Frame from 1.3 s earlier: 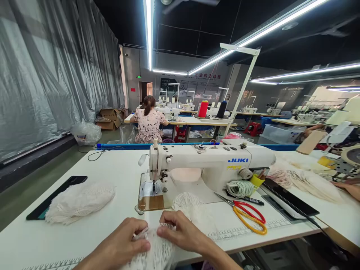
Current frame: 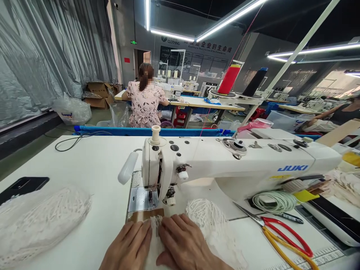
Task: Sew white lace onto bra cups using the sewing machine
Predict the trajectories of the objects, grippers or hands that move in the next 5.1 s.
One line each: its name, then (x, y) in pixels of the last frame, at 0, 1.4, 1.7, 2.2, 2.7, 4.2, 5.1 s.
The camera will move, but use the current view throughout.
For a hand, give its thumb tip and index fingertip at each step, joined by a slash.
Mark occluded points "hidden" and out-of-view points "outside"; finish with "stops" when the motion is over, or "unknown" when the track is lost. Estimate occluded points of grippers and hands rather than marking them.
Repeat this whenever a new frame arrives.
white lace cup piece: (156, 241) (152, 220) (161, 219) (150, 215) (151, 215) (148, 210) (149, 202)
white lace cup piece: (214, 227) (214, 227) (226, 220) (225, 224) stops
left hand: (148, 245)/(154, 230) (143, 213)/(151, 208) (154, 258)/(153, 238) (147, 238)/(147, 240) (143, 229)/(151, 228) (143, 235)/(153, 234) (145, 208)/(155, 199)
right hand: (150, 263)/(160, 235) (158, 218)/(159, 206) (189, 248)/(183, 214) (154, 239)/(152, 244) (158, 233)/(155, 236) outside/(152, 234) (148, 236)/(154, 196)

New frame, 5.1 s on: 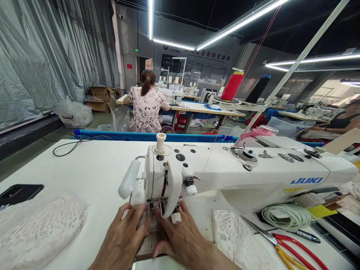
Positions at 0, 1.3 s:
left hand: (146, 222)/(157, 212) (141, 227)/(151, 226)
right hand: (149, 257)/(155, 208) (151, 267)/(155, 225)

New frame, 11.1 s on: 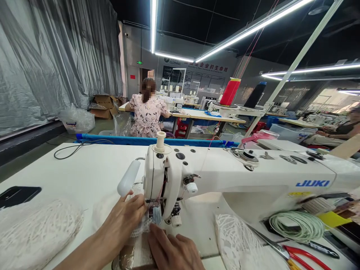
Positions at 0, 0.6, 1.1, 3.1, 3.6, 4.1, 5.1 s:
right hand: outside/(150, 233) outside/(149, 238) (154, 260)/(150, 238) unknown

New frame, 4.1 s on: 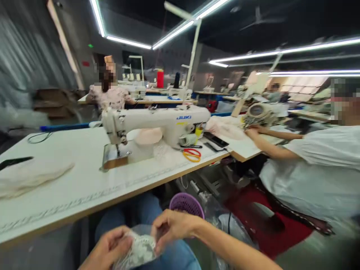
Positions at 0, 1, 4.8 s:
white lace cup piece: (139, 249) (134, 243) hidden
left hand: (135, 239)/(134, 250) (130, 240)/(134, 241) unknown
right hand: (156, 256)/(152, 249) (144, 237)/(146, 244) unknown

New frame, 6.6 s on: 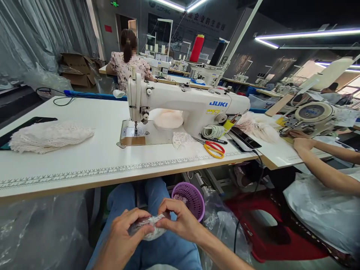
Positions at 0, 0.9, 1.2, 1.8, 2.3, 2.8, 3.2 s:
white lace cup piece: (151, 227) (147, 227) (143, 224) (144, 224) (138, 222) (150, 227) (146, 228)
left hand: (151, 224)/(150, 222) (148, 216)/(146, 226) (144, 215)/(142, 225) (143, 210)/(139, 218) (135, 208)/(127, 219) (147, 217)/(143, 226) (147, 219)/(143, 224)
right hand: (155, 225)/(160, 222) (151, 219)/(154, 219) (146, 227)/(146, 218) (143, 222)/(148, 218) (157, 233)/(153, 228) (156, 237)/(154, 228) (147, 225)/(150, 223)

